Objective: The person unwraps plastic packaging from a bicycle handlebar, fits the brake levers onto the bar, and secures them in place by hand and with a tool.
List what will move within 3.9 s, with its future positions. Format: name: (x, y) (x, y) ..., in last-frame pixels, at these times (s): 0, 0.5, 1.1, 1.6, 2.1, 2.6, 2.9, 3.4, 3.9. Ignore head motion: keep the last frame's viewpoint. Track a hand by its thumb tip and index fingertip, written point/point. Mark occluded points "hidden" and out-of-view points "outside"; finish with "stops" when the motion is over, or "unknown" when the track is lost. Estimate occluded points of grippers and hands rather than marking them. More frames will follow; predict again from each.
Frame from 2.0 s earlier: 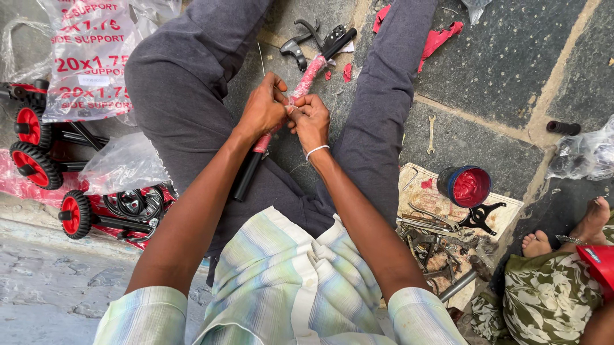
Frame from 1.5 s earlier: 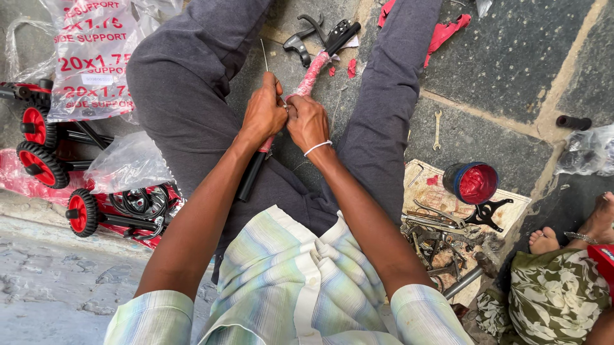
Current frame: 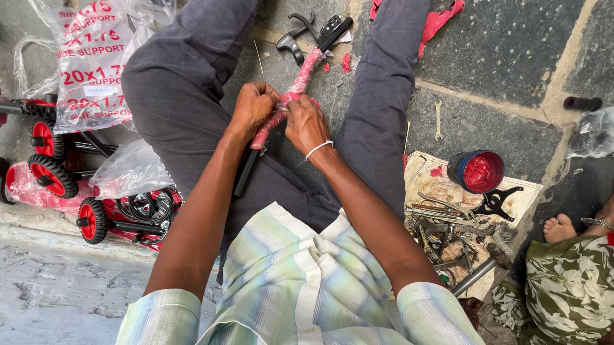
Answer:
red wrapping strip: hidden hidden (310, 106) (309, 105) (320, 124) (322, 130) (326, 139) (326, 131) (325, 124)
left hand: (273, 100)/(274, 98) (274, 101)/(265, 100) (268, 106)/(264, 108) (280, 104)/(276, 111) (283, 99)/(280, 95) (278, 107)/(277, 93) (284, 110)/(283, 106) (279, 111)/(280, 102) (282, 105)/(281, 83)

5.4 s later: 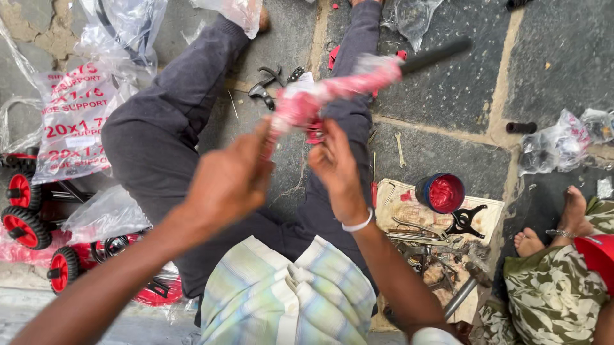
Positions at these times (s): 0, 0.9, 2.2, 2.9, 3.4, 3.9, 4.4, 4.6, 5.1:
black handlebar in red wrap: (297, 105) (362, 204) (395, 239) (414, 245) (403, 272) (400, 249) (455, 251) (437, 238) (406, 249)
red wrapping strip: (315, 130) (332, 125) (360, 163) (367, 221) (367, 201) (372, 188) (374, 181) (321, 168) (383, 208)
left hand: (274, 168)/(273, 129) (280, 99)/(271, 68) (313, 173)/(321, 137) (308, 189)/(307, 189) (335, 185)/(312, 200) (361, 207)/(329, 202) (327, 162)/(327, 153) (264, 138)/(280, 148) (374, 230)/(365, 207)
right hand: (323, 145)/(323, 120) (331, 190)/(359, 155) (370, 226)/(396, 181) (439, 223)/(434, 190) (422, 244)/(422, 210) (417, 219)/(414, 185) (507, 246)/(463, 197) (511, 208)/(463, 182) (450, 221)/(427, 205)

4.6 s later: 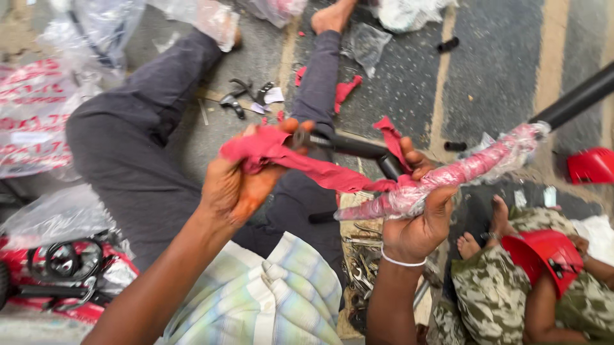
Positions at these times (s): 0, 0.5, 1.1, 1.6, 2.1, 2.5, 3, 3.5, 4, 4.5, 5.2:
black handlebar in red wrap: (405, 198) (381, 209) (377, 226) (416, 208) (284, 156) (246, 167) (274, 164) (230, 180) (252, 178) stops
red wrapping strip: (302, 163) (353, 206) (358, 162) hidden hidden hidden hidden hidden hidden hidden hidden
black brake lever: (261, 93) (261, 93) (261, 93) (261, 93) (261, 93) (261, 93) (261, 93) (261, 93) (265, 87) (297, 119) (285, 148)
left hand: (252, 132)/(266, 143) (345, 226)/(337, 206) (361, 193)/(369, 144) (137, 44)/(122, 20) (270, 176)/(266, 136) (236, 166)/(239, 146) (215, 164)/(214, 162) (242, 133)/(235, 131) (233, 120)/(234, 122) (262, 128)/(281, 125) (263, 144)/(288, 160)
right hand: (456, 195)/(420, 177) (411, 205)/(391, 197) (392, 220)/(384, 223) (467, 180)/(442, 186) (344, 142)/(321, 133) (323, 184)/(325, 178) (346, 173)/(354, 168) (324, 160)/(328, 158) (280, 95)/(272, 82) (324, 160)/(300, 151) (317, 178)/(290, 171)

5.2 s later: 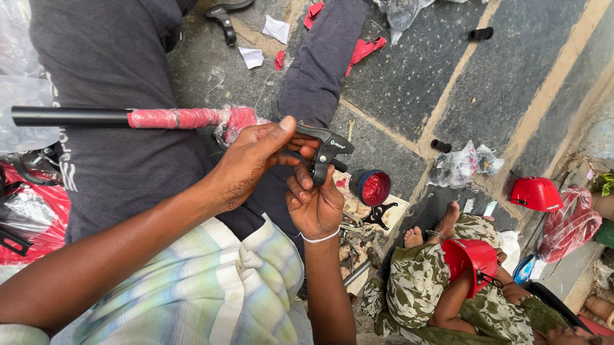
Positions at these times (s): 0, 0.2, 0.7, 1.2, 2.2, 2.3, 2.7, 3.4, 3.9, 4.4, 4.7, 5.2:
black handlebar in red wrap: (240, 123) (240, 123) (251, 110) (245, 111) (254, 119) (276, 120) (324, 128) (258, 122) (246, 135) (234, 120) (227, 122) (225, 128)
black brake lever: (326, 147) (265, 154) outside (23, 72) (74, 81) (79, 82) (187, 96) (155, 89) (125, 95) stops
black brake lever: (221, 14) (221, 14) (221, 14) (221, 14) (221, 14) (221, 14) (221, 14) (221, 14) (231, 33) (384, 131) (368, 177) (349, 161)
left hand: (290, 121)/(311, 145) (287, 134)/(289, 155) outside outside/(57, 88) (47, 70)/(94, 101) (51, 59)/(108, 91) (153, 88)/(190, 91) (123, 86)/(155, 90) outside (239, 165)/(201, 129) (239, 117)/(231, 113) (242, 122)/(237, 116)
right hand: (333, 169)/(304, 153) (303, 165)/(279, 144) (186, 125)/(206, 98) (174, 125)/(194, 102) (254, 139)/(251, 138) (266, 136)/(264, 139) (304, 152)/(308, 149) (247, 143)/(246, 143) (233, 41)/(250, 44) (394, 153)/(386, 146) (368, 186)/(365, 187) (351, 174)/(348, 171)

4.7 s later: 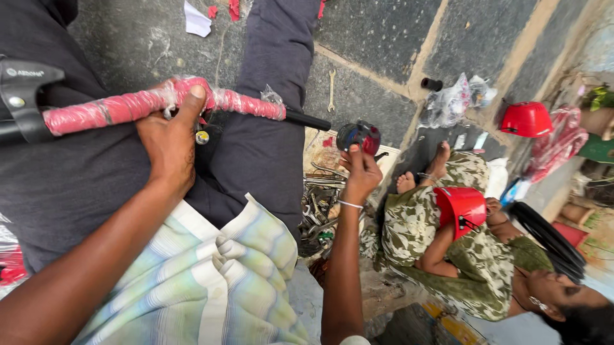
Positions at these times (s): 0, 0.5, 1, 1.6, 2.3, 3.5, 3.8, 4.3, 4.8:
black brake lever: (357, 137) (336, 122) (333, 110) (331, 106) (345, 117) (336, 114) (347, 132) (362, 145) (347, 137)
left hand: (200, 92)/(190, 87) (205, 96)/(199, 89) (186, 78)/(200, 97) (186, 77)/(201, 96) (199, 71)/(215, 95) (195, 77)/(224, 101) (195, 75)/(221, 99) (208, 77)/(233, 101) (192, 75)/(223, 105)
right hand: (358, 145)/(355, 147) (339, 135)/(335, 132) (336, 131)/(336, 118) (329, 127)/(333, 111) (332, 154)/(348, 99) (276, 118)/(275, 103) (317, 171)/(332, 93) (281, 164)/(291, 96) (281, 151)/(285, 108)

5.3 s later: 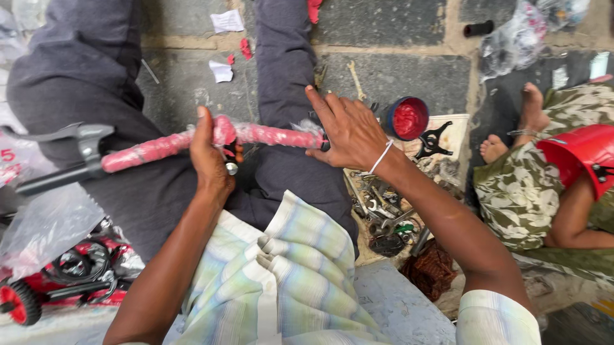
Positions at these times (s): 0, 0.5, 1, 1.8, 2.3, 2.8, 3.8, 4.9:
black handlebar in red wrap: (222, 132) (210, 136) (196, 149) (179, 189) (217, 128) (217, 119) (215, 128) (200, 150)
black brake lever: (326, 129) (319, 117) (312, 105) stops
black rubber handlebar grip: (479, 29) (479, 29) (479, 29) (471, 44) (397, 116) (377, 136) (378, 139) (419, 164)
left hand: (196, 110)/(225, 127) (189, 116)/(213, 134) (175, 142)/(202, 145) (190, 175)/(200, 171) (201, 108)/(228, 120) (200, 97)/(220, 116) (197, 103)/(217, 122) (165, 119)/(199, 144)
right hand: (312, 157)/(312, 88) (300, 149)/(298, 85) (427, 38)/(447, 37) (467, 50)/(479, 40) (383, 126)/(393, 111) (359, 148)/(365, 126) (354, 147)/(369, 144) (403, 172)/(406, 146)

